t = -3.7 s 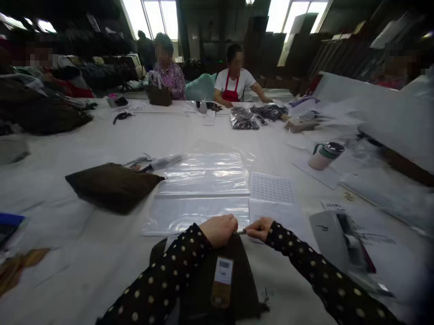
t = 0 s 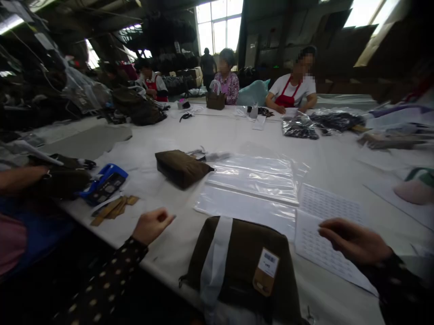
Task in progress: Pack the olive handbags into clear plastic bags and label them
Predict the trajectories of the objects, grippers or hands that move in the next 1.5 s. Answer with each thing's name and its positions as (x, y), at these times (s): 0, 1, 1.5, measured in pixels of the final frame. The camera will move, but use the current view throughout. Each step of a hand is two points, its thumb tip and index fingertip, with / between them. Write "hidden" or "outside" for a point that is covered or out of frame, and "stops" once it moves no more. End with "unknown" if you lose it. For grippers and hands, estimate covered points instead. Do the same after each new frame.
left hand: (174, 218)/(168, 222) (223, 196)/(222, 194) (226, 189)/(223, 178)

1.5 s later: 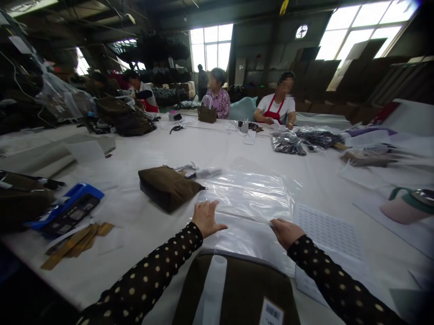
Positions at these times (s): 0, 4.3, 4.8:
olive handbag with grey handles: (237, 293) outside (247, 318)
clear plastic bag: (244, 238) (248, 274) (272, 263)
left hand: (218, 215)/(215, 202) (109, 221)/(121, 213) (99, 183)/(119, 170)
right hand: (274, 226)/(272, 226) outside unknown

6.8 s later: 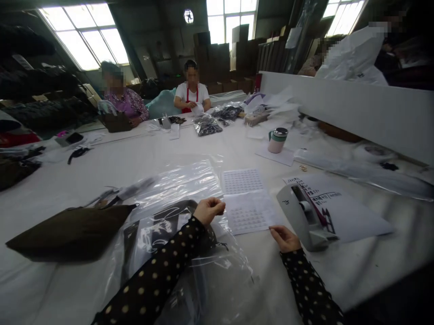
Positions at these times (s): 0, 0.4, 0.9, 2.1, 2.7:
white sheet of label stickers: (250, 211) (251, 210) (247, 210) (239, 199) (239, 199)
left hand: (225, 203)/(222, 207) (228, 199)/(227, 201) (238, 201)/(242, 199) (147, 266)/(138, 246) (165, 270)/(146, 247)
right hand: (271, 229)/(271, 229) (270, 220)/(270, 220) (244, 207)/(244, 204) (142, 228)/(153, 228) (135, 233)/(138, 233)

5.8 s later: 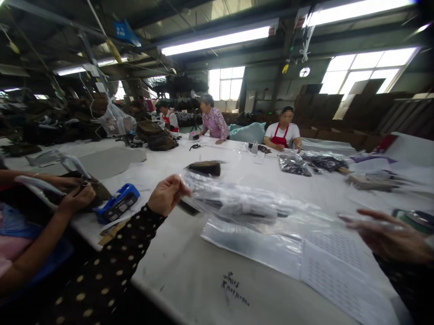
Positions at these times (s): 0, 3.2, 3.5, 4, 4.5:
olive handbag with grey handles: (241, 206) (255, 239) (252, 239) (250, 245) (247, 239)
clear plastic bag: (251, 206) (249, 255) (245, 255) (258, 277) (255, 263)
left hand: (182, 179)/(183, 187) (250, 264)/(247, 247) (249, 264)/(247, 248) (245, 266)/(239, 248) (243, 267)/(233, 248)
right hand: (354, 221)/(351, 213) outside outside (301, 278)/(297, 286) (233, 253)/(242, 248)

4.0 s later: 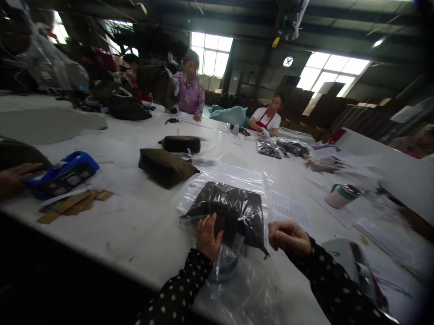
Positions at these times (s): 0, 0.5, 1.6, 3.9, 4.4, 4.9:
olive handbag with grey handles: (227, 212) (223, 207) (233, 217) (232, 214) (233, 218) (221, 222)
clear plastic bag: (231, 239) (225, 228) (235, 244) (224, 225) (227, 228) (217, 227)
left hand: (220, 231)/(216, 215) (218, 232)/(210, 215) (237, 317)/(244, 293) (219, 239)/(221, 222) (219, 240)/(218, 222) (218, 243)/(214, 224)
right hand: (273, 231)/(268, 239) (209, 221)/(219, 215) (279, 272)/(268, 267) outside (342, 280)/(347, 290) (213, 223)/(222, 215)

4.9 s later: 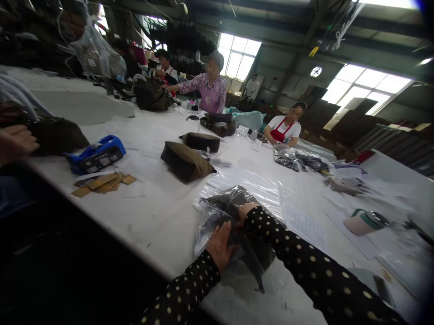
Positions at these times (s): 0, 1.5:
clear plastic bag: (234, 230) (239, 241)
left hand: (233, 246)/(231, 226) (203, 243)/(198, 236)
right hand: (231, 225)/(241, 219) (274, 298)/(282, 277)

